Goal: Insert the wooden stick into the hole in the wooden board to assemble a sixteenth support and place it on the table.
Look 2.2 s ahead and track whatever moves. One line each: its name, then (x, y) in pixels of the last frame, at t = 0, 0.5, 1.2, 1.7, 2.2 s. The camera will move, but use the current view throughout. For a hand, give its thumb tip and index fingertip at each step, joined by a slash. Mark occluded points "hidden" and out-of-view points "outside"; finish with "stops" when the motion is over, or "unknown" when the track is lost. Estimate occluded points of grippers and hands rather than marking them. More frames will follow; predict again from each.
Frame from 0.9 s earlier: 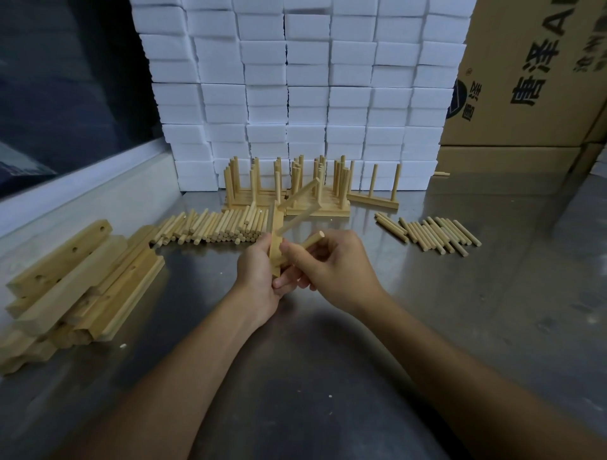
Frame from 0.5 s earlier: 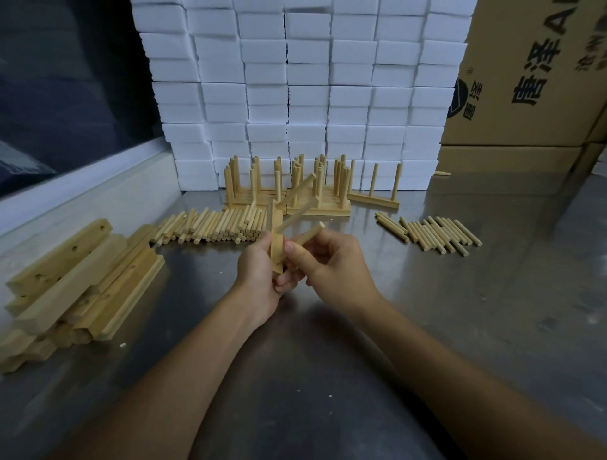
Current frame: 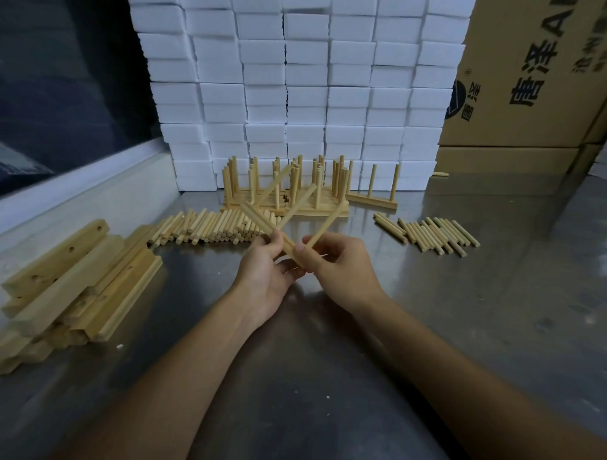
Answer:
wooden support with three pegs: (275, 232) (305, 239) (312, 242) (352, 227) (388, 204)
left hand: (280, 232)/(292, 230) (269, 234)/(266, 229) (267, 241)/(266, 238) (279, 252)/(279, 255) (284, 255)/(285, 263)
right hand: (298, 242)/(297, 243) (339, 236)/(328, 235) (344, 248)/(346, 231) (381, 238)/(385, 229) (417, 209)/(418, 200)

